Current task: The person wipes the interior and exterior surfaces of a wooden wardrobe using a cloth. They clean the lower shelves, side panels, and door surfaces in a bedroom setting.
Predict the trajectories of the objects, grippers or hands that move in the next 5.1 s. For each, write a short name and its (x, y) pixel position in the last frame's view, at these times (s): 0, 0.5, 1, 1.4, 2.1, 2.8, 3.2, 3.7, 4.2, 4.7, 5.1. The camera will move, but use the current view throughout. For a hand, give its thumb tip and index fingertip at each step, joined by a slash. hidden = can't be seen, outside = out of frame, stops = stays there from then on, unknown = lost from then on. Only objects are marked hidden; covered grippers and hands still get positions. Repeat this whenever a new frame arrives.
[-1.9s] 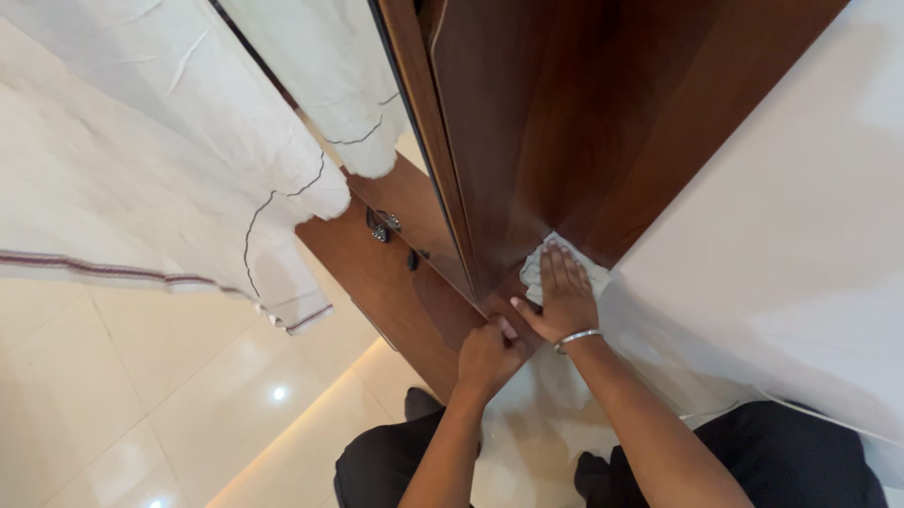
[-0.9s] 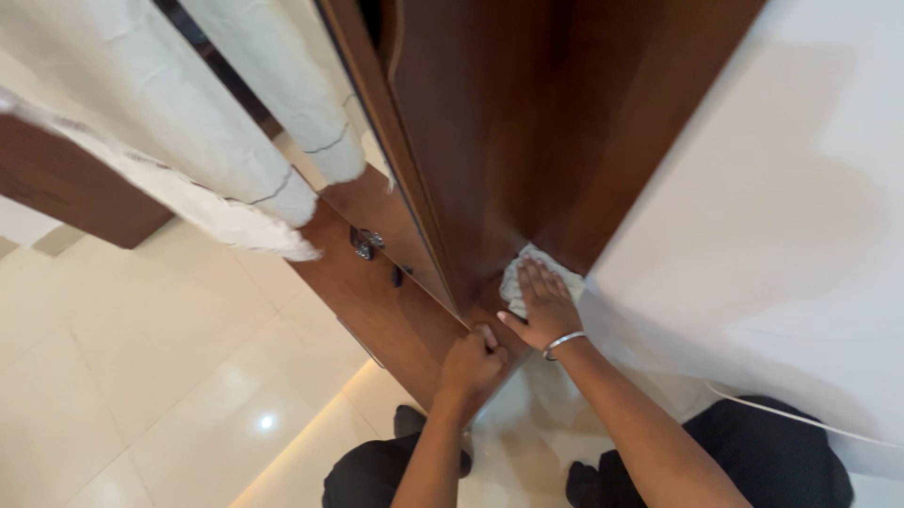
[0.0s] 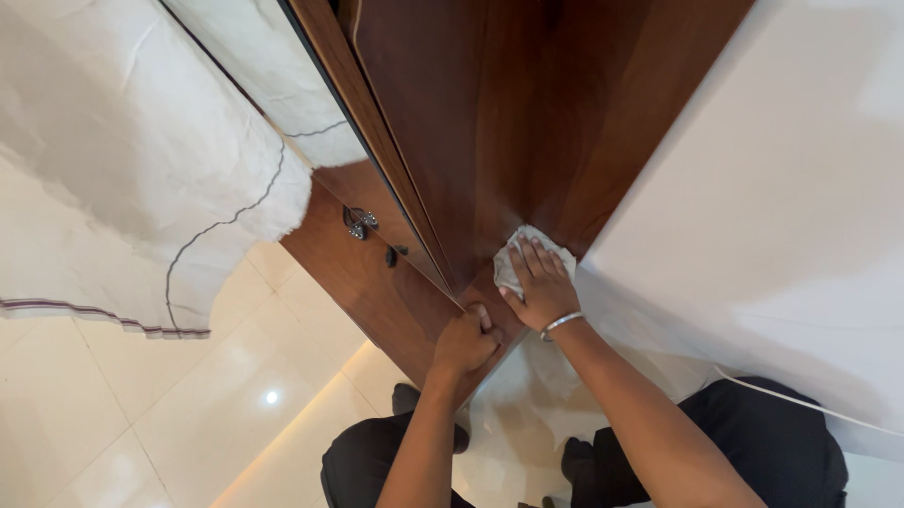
beige cleaning cloth: (533, 258) (517, 278) (543, 267) (546, 273) (534, 261) (513, 272) (500, 301) (458, 382) outside outside outside
left hand: (497, 334)/(484, 331) (498, 326)/(485, 324) (497, 330)/(483, 328) (497, 332)/(482, 329) (492, 334)/(476, 331) (490, 330)/(475, 329) (494, 332)/(480, 317) (443, 384)/(429, 355) outside/(280, 489) outside outside
right hand: (503, 289)/(513, 245) (497, 311)/(494, 269) (505, 306)/(525, 251) (507, 305)/(537, 257) (503, 295)/(515, 246) (500, 302)/(488, 267) (485, 316)/(476, 298) (479, 338)/(449, 345) (369, 493)/(351, 456) outside outside

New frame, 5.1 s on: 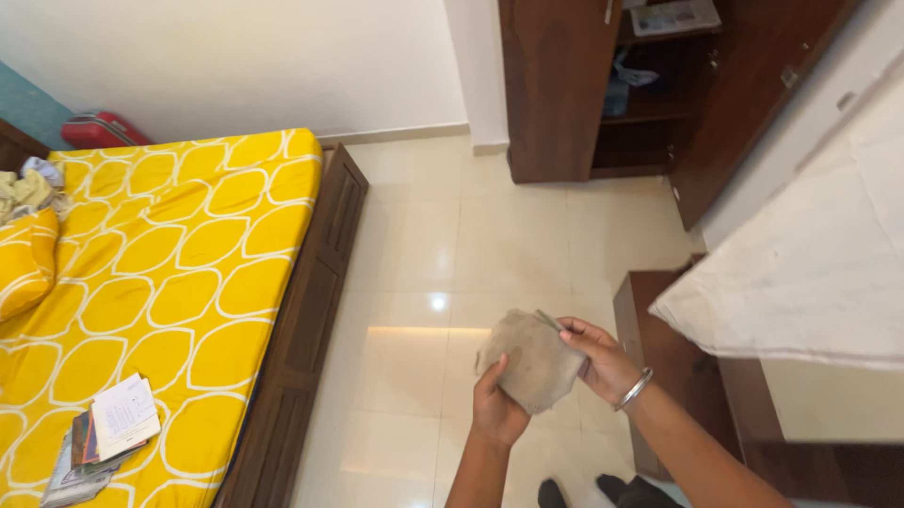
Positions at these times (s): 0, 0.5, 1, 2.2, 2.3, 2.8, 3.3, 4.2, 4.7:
beige cleaning cloth: (531, 360) (495, 259) (491, 169) outside outside outside outside outside outside
wooden wardrobe door with metal handle: (554, 85) (554, 85) (554, 85) outside outside outside outside stops
left hand: (503, 356)/(523, 338) (468, 257)/(482, 242) (468, 170)/(479, 161) outside outside outside outside outside outside
right hand: (565, 333)/(552, 328) (560, 231)/(538, 237) (597, 149)/(578, 157) outside outside outside outside outside outside

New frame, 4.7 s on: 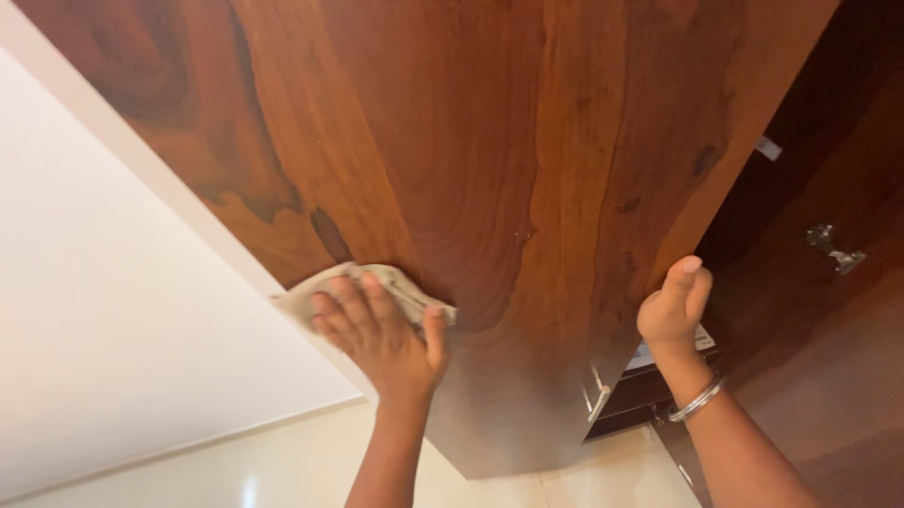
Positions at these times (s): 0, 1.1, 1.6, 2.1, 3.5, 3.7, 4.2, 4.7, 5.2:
beige cleaning cloth: (362, 301) (622, 233) (494, 268) (504, 259) (472, 261) (497, 231) (515, 232) (368, 258) (542, 240)
wooden wardrobe door with metal handle: (487, 212) (513, 228) (524, 224) (485, 215) (510, 207) stops
left hand: (436, 302)/(366, 273) (680, 261)/(684, 206) (559, 273)/(512, 236) (564, 278)/(544, 230) (526, 280)/(511, 233) (549, 247)/(550, 204) (573, 247)/(547, 193) (424, 249)/(366, 213) (594, 253)/(598, 209)
right hand: (691, 262)/(661, 271) (703, 256)/(631, 231) (668, 237)/(655, 261) (676, 233)/(665, 260) (600, 238)/(619, 176) (605, 236)/(623, 172) (608, 235)/(622, 175) (610, 238)/(625, 176) (613, 243)/(627, 179)

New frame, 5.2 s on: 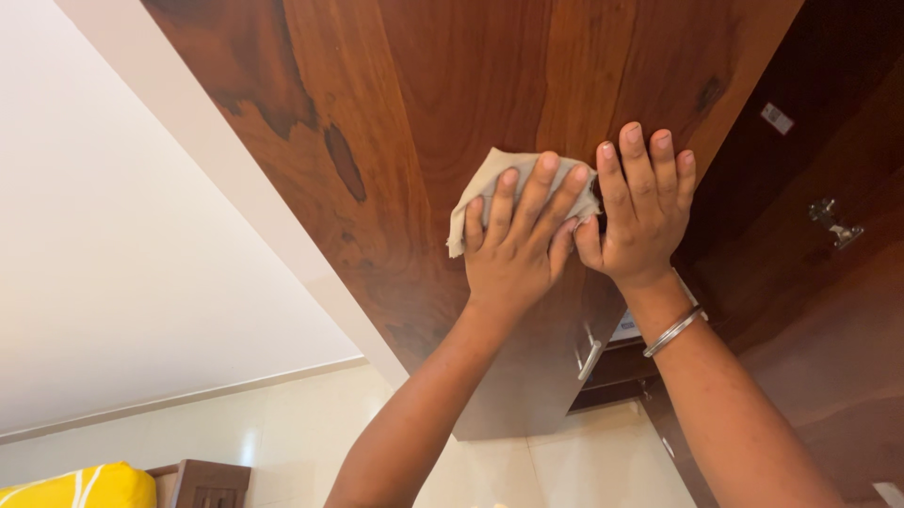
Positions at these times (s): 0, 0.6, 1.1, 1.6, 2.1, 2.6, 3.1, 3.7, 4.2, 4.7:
beige cleaning cloth: (520, 198) (426, 244) (409, 252) (417, 274) (343, 216) (430, 236) (510, 200) (505, 165) (571, 183) (799, 251)
wooden wardrobe door with handle and lock: (840, 360) (840, 360) (840, 360) (840, 360) (840, 360) (840, 360) (840, 360) (840, 360) (840, 360) outside
left hand: (571, 213)/(575, 166) (478, 250)/(457, 211) (456, 257)/(429, 218) (463, 276)/(442, 240) (406, 219)/(365, 172) (480, 239)/(445, 198) (566, 210)/(554, 161) (583, 169)/(538, 113) (611, 198)/(617, 147) (790, 255)/(773, 200)
right hand: (590, 204)/(607, 139) (590, 209)/(611, 149) (589, 210)/(610, 149) (586, 209)/(608, 147) (584, 216)/(606, 156) (581, 216)/(603, 154) (589, 215)/(589, 161) (637, 213)/(615, 167) outside outside

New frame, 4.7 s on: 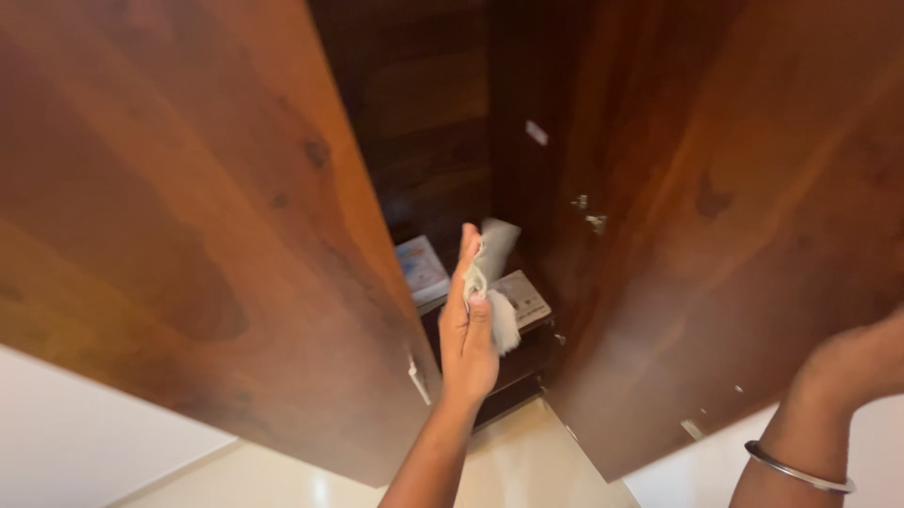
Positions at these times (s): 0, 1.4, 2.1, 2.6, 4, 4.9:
beige cleaning cloth: (490, 282) (308, 312) (317, 317) (335, 327) (309, 494) (332, 323)
wooden wardrobe door with metal handle: (212, 226) (212, 226) (212, 226) (212, 226) (196, 337) (206, 214)
wooden wardrobe door with handle and lock: (749, 240) (520, 224) (504, 230) (399, 125) stops
left hand: (477, 288)/(473, 239) (270, 314)/(304, 285) (284, 318)/(312, 286) (300, 332)/(320, 311) (391, 464)/(260, 469) (293, 317)/(288, 299)
right hand: outside (444, 316)/(483, 274) (397, 243)/(438, 193) (450, 280)/(430, 284) (361, 444)/(358, 429) (351, 274)/(326, 246)

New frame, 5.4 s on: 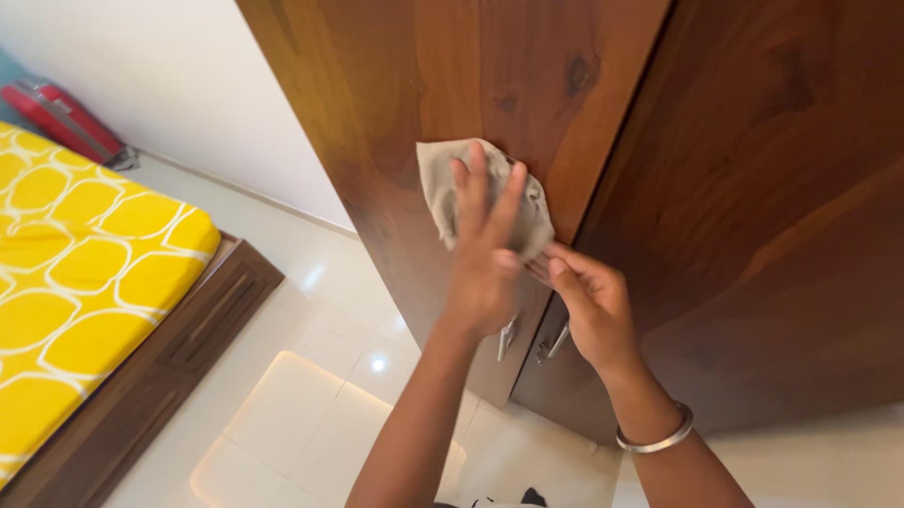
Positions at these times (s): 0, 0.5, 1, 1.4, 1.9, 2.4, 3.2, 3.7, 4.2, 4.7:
beige cleaning cloth: (483, 196) (467, 116) (442, 89) (394, 56) (421, 105) (423, 98) (449, 65) (416, 89) (417, 159) (454, 96)
left hand: (485, 250)/(496, 176) (521, 154)/(471, 87) (481, 111)/(449, 53) (429, 76)/(385, 28) (462, 124)/(417, 73) (469, 121)/(427, 65) (495, 105)/(463, 28) (457, 119)/(440, 52) (446, 190)/(446, 138) (488, 134)/(484, 66)
right hand: (555, 262)/(532, 236) (571, 244)/(572, 209) (546, 187)/(567, 145) (557, 195)/(604, 147) (562, 196)/(610, 155) (579, 192)/(630, 150) (563, 206)/(605, 161) (540, 219)/(588, 180) (538, 223)/(579, 183) (531, 225)/(581, 185)

